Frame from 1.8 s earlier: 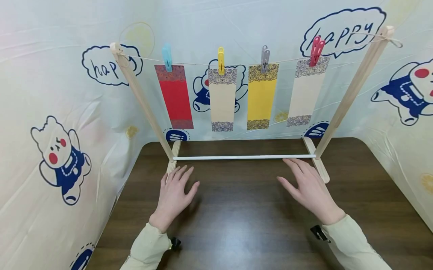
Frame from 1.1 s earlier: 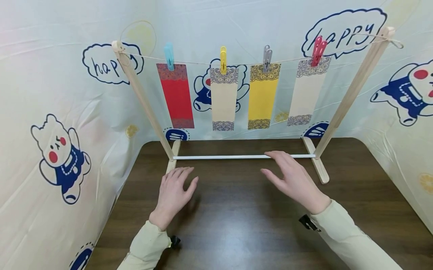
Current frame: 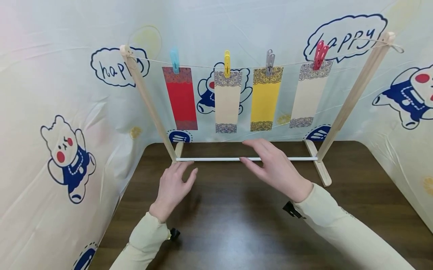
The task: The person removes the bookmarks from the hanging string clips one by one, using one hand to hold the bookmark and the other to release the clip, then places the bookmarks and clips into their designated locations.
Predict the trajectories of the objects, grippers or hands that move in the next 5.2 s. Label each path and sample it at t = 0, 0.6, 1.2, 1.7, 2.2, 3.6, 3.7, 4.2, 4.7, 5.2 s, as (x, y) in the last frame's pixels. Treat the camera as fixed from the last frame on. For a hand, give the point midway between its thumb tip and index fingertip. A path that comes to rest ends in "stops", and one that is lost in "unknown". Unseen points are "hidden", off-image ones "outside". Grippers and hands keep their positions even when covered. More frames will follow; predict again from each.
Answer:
left hand: (189, 167) (184, 159) (181, 150) (178, 142) (172, 133) (171, 120) (170, 119) (171, 118) (173, 122) (174, 122)
right hand: (236, 152) (225, 143) (217, 132) (212, 124) (207, 115) (191, 87) (189, 85) (187, 75) (178, 60) (172, 57)

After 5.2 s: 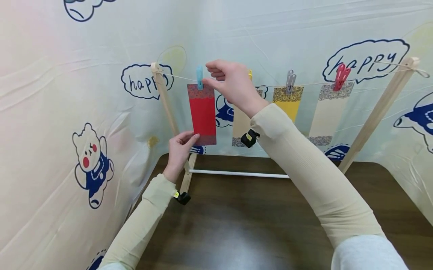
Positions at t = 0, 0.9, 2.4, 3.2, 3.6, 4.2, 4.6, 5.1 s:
red bookmark: (202, 116) (203, 117) (204, 119) (205, 120) (205, 121) (205, 122) (204, 122) (202, 126)
light blue clothespin: (200, 78) (200, 79) (200, 68) (199, 67) (198, 67) (197, 65) (200, 65) (205, 71)
left hand: (192, 133) (193, 134) (193, 135) (193, 137) (193, 137) (192, 137) (192, 139) (191, 143)
right hand: (198, 73) (192, 71) (192, 65) (192, 64) (192, 64) (190, 62) (193, 62) (199, 70)

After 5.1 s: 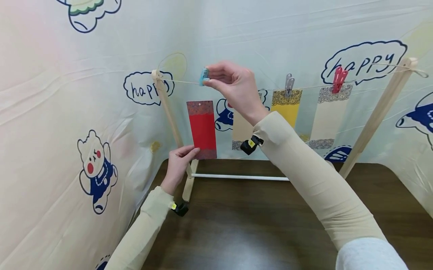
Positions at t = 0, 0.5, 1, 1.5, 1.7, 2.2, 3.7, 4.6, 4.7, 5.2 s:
red bookmark: (202, 130) (204, 134) (205, 138) (208, 142) (210, 144) (212, 149) (222, 163) (225, 178) (225, 179) (224, 183)
light blue clothespin: (204, 76) (211, 85) (217, 92) (225, 101) (228, 104) (239, 113) (273, 143) (292, 158) (293, 160) (299, 169)
left hand: (192, 147) (194, 152) (195, 156) (197, 160) (198, 162) (200, 166) (208, 179) (210, 193) (210, 195) (209, 200)
right hand: (198, 76) (207, 85) (214, 93) (223, 102) (227, 104) (237, 113) (273, 144) (291, 160) (292, 162) (298, 170)

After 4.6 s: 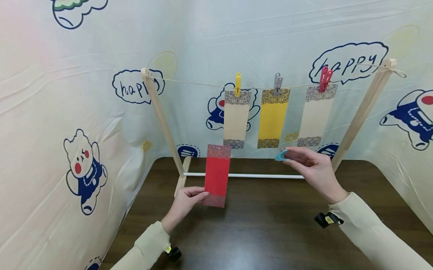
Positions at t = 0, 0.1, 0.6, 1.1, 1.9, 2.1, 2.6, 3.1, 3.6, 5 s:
red bookmark: (216, 176) (217, 177) (216, 181) (213, 185) (208, 192) (208, 193) (206, 196) (204, 199) (201, 204) (201, 207)
light blue clothespin: (281, 156) (282, 157) (288, 166) (295, 174) (304, 181) (304, 182) (303, 188) (304, 189) (302, 192) (302, 200)
left hand: (201, 192) (202, 193) (201, 198) (199, 202) (193, 210) (193, 211) (191, 213) (189, 216) (187, 220) (184, 207)
right hand: (280, 158) (281, 160) (287, 167) (294, 175) (302, 181) (303, 183) (303, 189) (303, 190) (302, 193) (300, 198)

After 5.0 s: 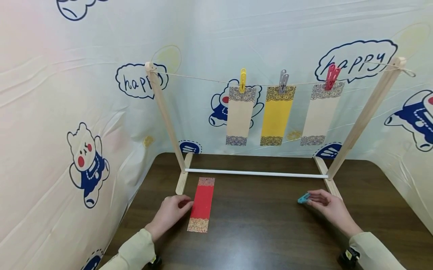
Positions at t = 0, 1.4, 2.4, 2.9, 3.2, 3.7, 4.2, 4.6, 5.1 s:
left hand: (186, 204) (191, 204) (192, 201) (196, 197) (197, 196) (199, 192) (202, 190) (202, 187) (205, 185)
right hand: (301, 197) (300, 207) (302, 197) (302, 192) (299, 190) (296, 187) (293, 182) (291, 180) (288, 176)

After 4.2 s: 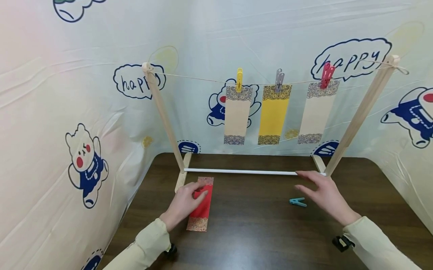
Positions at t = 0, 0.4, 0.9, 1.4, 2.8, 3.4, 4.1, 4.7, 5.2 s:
left hand: (201, 189) (201, 187) (204, 184) (206, 183) (208, 174) (213, 167) (213, 158) (215, 146) (217, 138)
right hand: (291, 180) (288, 178) (286, 174) (282, 172) (272, 154) (270, 148) (268, 134) (265, 123) (255, 110)

